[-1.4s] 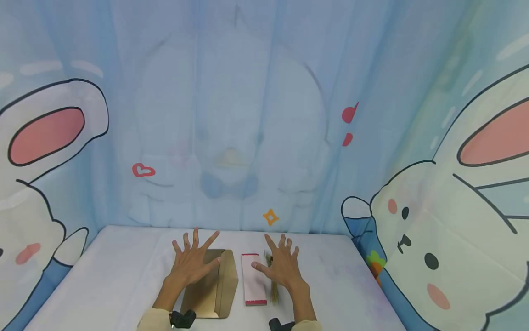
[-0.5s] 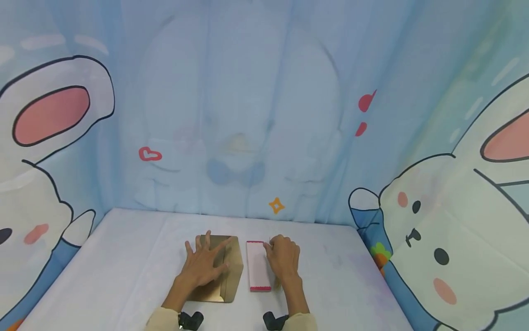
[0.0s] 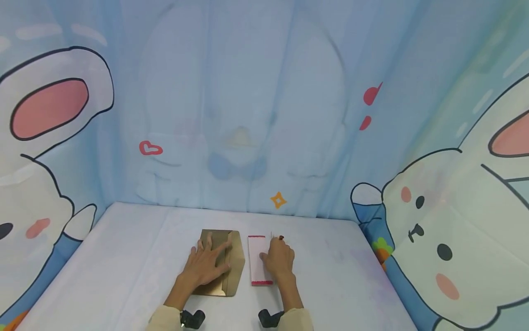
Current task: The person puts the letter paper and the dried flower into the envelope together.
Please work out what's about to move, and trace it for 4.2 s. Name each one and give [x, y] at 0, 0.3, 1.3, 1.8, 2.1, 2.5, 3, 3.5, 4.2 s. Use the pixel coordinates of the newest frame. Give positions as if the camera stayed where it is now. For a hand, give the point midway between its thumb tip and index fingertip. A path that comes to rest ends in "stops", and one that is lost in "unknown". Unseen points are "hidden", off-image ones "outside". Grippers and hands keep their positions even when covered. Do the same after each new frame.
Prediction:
pink letter paper with red edges: [260, 260] [259, 260] [253, 254] [239, 259] [237, 259] [233, 259] [229, 259] [227, 260] [227, 252]
right hand: [281, 249] [279, 250] [278, 246] [264, 250] [263, 250] [257, 249] [251, 248] [248, 249] [244, 251]

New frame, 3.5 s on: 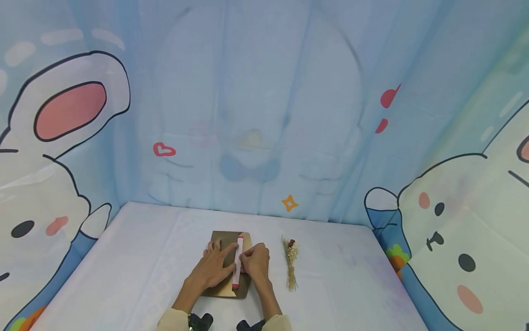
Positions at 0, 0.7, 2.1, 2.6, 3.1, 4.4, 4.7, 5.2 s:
small dried flower bouquet: [291, 263] [291, 263] [291, 263] [291, 263] [296, 271] [295, 271] [287, 270] [277, 271]
right hand: [258, 252] [254, 253] [278, 246] [306, 246] [309, 255] [308, 253] [302, 251] [288, 250]

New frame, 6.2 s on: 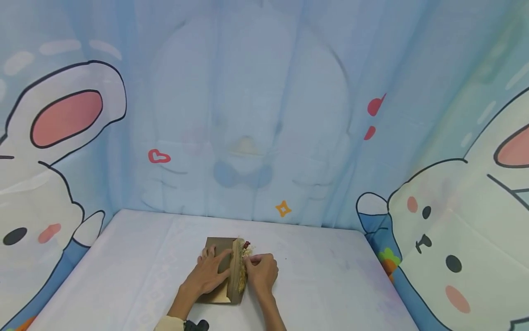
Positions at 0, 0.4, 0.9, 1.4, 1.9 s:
small dried flower bouquet: [245, 266] [239, 267] [234, 268] [232, 259] [232, 259]
right hand: [262, 255] [258, 257] [250, 258] stops

